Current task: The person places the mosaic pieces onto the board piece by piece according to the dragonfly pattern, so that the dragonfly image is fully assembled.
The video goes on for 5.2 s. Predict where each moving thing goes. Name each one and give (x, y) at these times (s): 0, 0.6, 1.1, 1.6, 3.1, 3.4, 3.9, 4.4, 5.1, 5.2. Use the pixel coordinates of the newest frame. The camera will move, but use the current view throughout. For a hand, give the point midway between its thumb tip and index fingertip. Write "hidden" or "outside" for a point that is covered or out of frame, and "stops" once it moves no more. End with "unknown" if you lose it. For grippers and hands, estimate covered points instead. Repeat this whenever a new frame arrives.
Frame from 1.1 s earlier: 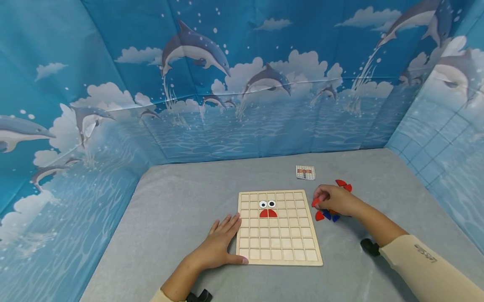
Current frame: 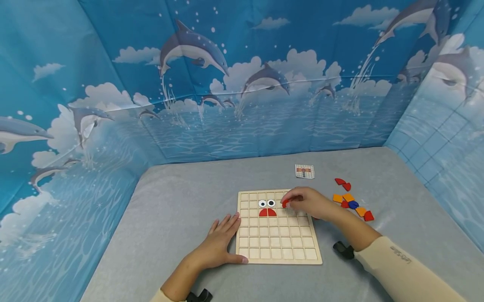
red quarter-circle piece: (285, 203) (268, 214) (266, 220) stops
right hand: (293, 203) (276, 212) (273, 216) (271, 219) (276, 212) (285, 200) (313, 182) (335, 175) (346, 178) (347, 179)

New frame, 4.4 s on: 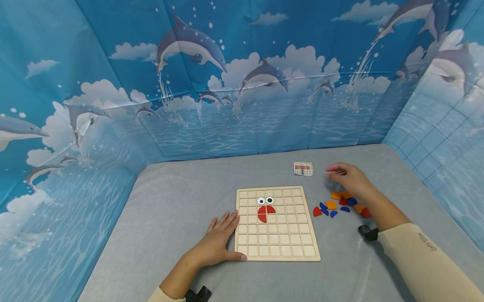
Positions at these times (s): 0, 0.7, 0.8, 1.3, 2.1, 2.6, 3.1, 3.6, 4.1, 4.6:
red quarter-circle piece: hidden (337, 178) (337, 178) (338, 178) (332, 178) (312, 187) (290, 203) (276, 213) (272, 217) (270, 217)
right hand: (333, 173) (344, 176) (345, 176) (346, 180) (339, 177) (320, 185) (300, 201) (288, 210) (282, 214) (281, 216)

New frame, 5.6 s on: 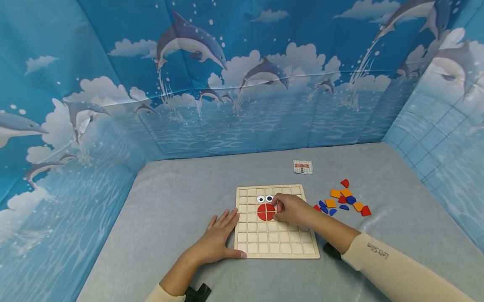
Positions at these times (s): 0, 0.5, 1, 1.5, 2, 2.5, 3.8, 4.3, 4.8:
orange square piece: (330, 203) (330, 203) (330, 203) (330, 203) (330, 203) (330, 203) (320, 198) (298, 201) (285, 206)
right hand: (280, 212) (281, 212) (294, 192) (321, 188) (336, 198) (338, 203) (326, 201) (305, 204) (291, 207)

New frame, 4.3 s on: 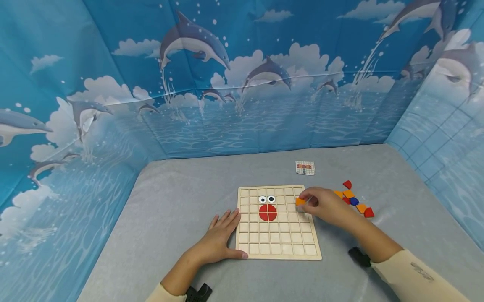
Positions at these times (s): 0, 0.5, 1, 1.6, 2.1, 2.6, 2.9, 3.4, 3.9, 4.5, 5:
orange square piece: (300, 202) (287, 206) (282, 207) stops
right hand: (307, 205) (293, 208) (289, 208) (289, 209) (291, 209) (292, 206) (302, 194) (334, 179) (354, 185) (356, 193) (357, 194)

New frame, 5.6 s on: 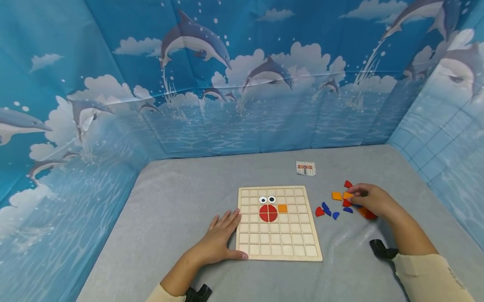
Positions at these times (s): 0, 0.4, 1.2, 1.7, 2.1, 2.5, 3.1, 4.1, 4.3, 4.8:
orange square piece: (349, 195) (347, 195) (310, 199) (290, 211) (285, 214) stops
right hand: (356, 196) (355, 194) (318, 196) (298, 208) (293, 212) (291, 215) (296, 213) (338, 177) (345, 176) (355, 179)

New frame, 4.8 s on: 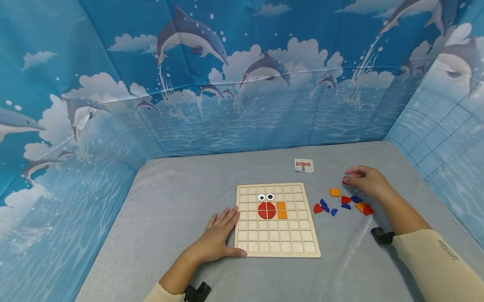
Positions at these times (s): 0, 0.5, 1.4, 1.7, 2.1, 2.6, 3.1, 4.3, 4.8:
red quarter-circle piece: (346, 181) (345, 180) (344, 183) (341, 183) (328, 183) (310, 190) (299, 195) (290, 204) (289, 204)
right hand: (352, 176) (354, 180) (352, 184) (349, 183) (335, 182) (318, 189) (307, 193) (297, 203) (297, 204)

